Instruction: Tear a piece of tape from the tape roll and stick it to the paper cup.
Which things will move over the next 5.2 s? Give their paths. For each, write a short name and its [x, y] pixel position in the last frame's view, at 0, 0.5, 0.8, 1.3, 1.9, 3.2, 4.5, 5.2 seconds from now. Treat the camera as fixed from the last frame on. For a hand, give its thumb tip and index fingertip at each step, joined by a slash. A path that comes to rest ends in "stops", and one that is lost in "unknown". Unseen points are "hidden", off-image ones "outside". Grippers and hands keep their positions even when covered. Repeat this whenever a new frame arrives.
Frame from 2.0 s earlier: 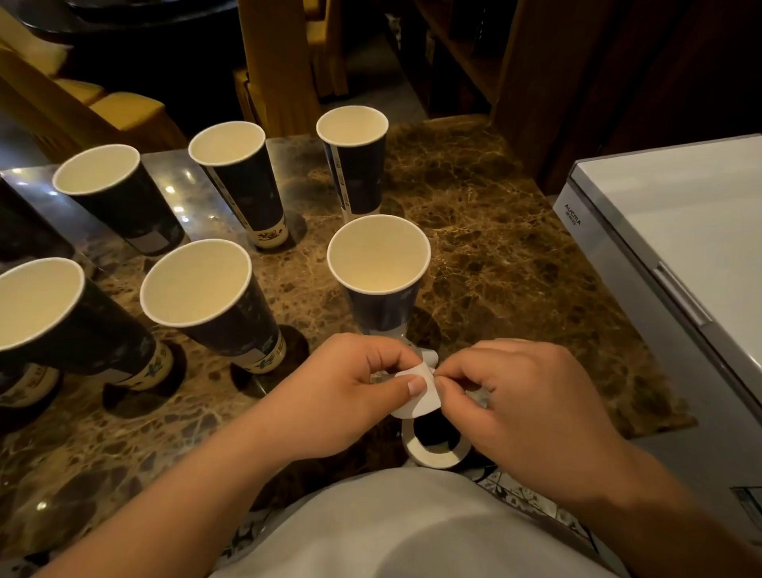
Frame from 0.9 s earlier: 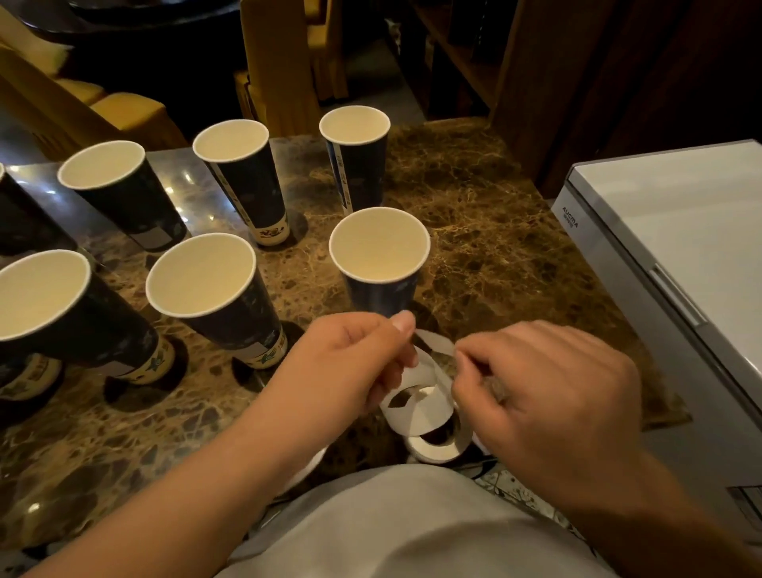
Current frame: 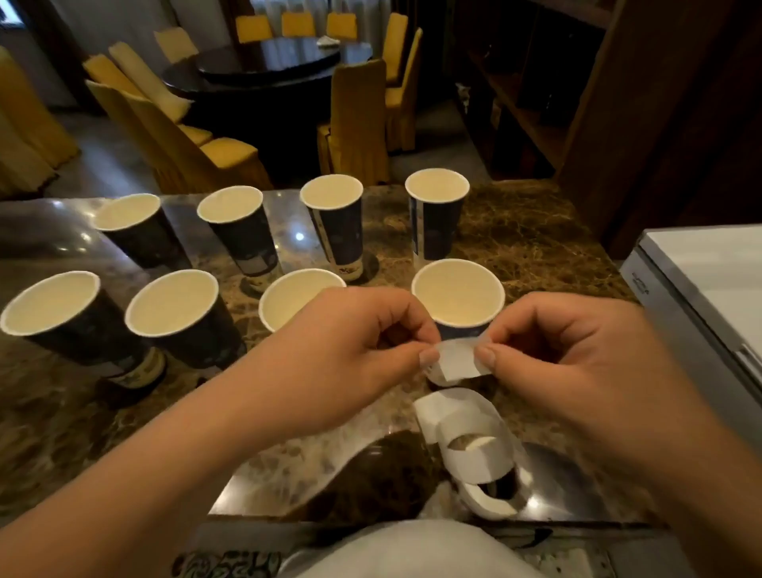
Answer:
blue paper cup: [337, 224] [337, 224] [340, 221] [391, 81] [388, 33] [408, 47] [335, 230] [331, 234]
white square piece of tape: [461, 359] [410, 236] [429, 234] outside outside [417, 97] [336, 260] [335, 263]
left hand: [443, 354]/[446, 354] [368, 206]/[342, 165] [350, 214]/[333, 171] [377, 11]/outside [413, 73]/[377, 4] [416, 72]/[410, 28] [337, 227]/[330, 162] [324, 217]/[310, 154]
right hand: [480, 355]/[479, 357] [418, 221]/[420, 221] [434, 218]/[435, 217] [446, 6]/outside outside [431, 35]/[436, 5] [348, 227]/[343, 186] [352, 228]/[348, 178]

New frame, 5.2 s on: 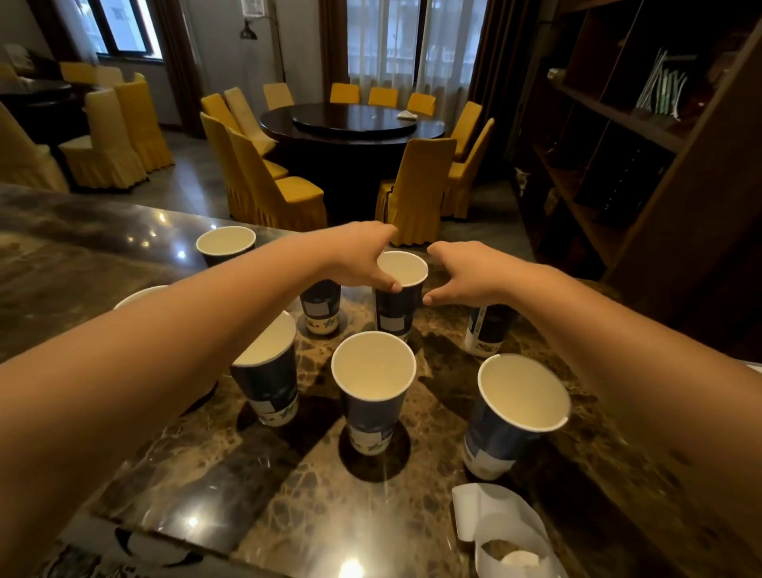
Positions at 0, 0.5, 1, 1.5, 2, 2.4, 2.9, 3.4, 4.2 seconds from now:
white tape roll with loose backing strip: [514, 555] [514, 555] outside outside outside outside outside outside outside
white square piece of tape: hidden hidden hidden hidden [528, 549] [519, 543] [591, 533] [513, 532] [564, 502]
left hand: [399, 284]/[397, 226] [513, 480]/[521, 434] outside/[504, 565] [518, 550]/[525, 561] [526, 546]/[539, 565] [518, 541]/[522, 559] [493, 522]/[511, 503] [513, 514]/[504, 564] [562, 392]/[556, 369]
right hand: [421, 299]/[425, 252] [527, 478]/[508, 427] outside [564, 551]/[566, 508] [537, 558]/[523, 552] [532, 549]/[527, 563] [614, 541]/[608, 561] [538, 553]/[543, 571] [584, 504]/[582, 501]

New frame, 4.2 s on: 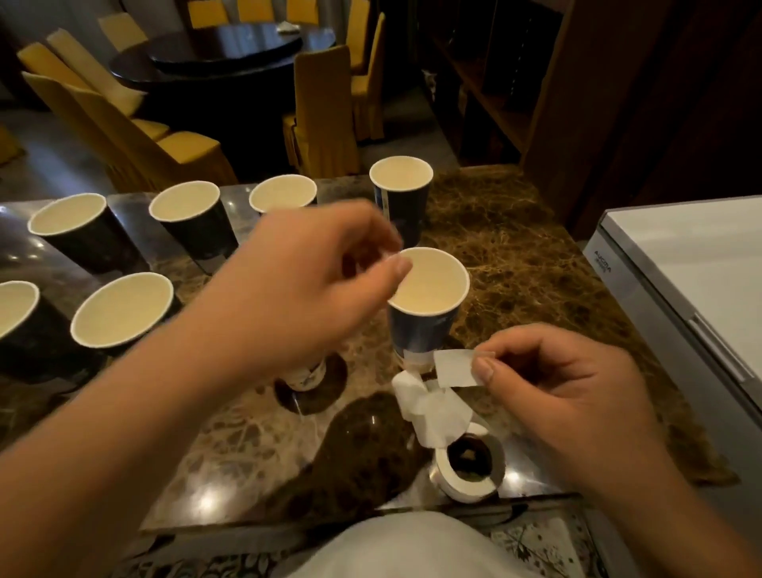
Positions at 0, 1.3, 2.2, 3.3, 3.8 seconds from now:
blue paper cup: [401, 200] [424, 9] outside [409, 99] [407, 196]
white square piece of tape: [456, 368] outside [440, 29] [408, 152] [405, 232]
left hand: [420, 260]/[423, 242] outside [444, 13]/outside [419, 70]/[402, 11] [407, 197]/[399, 144]
right hand: [474, 363]/[471, 361] outside outside [430, 131]/[438, 97] [408, 199]/[429, 139]

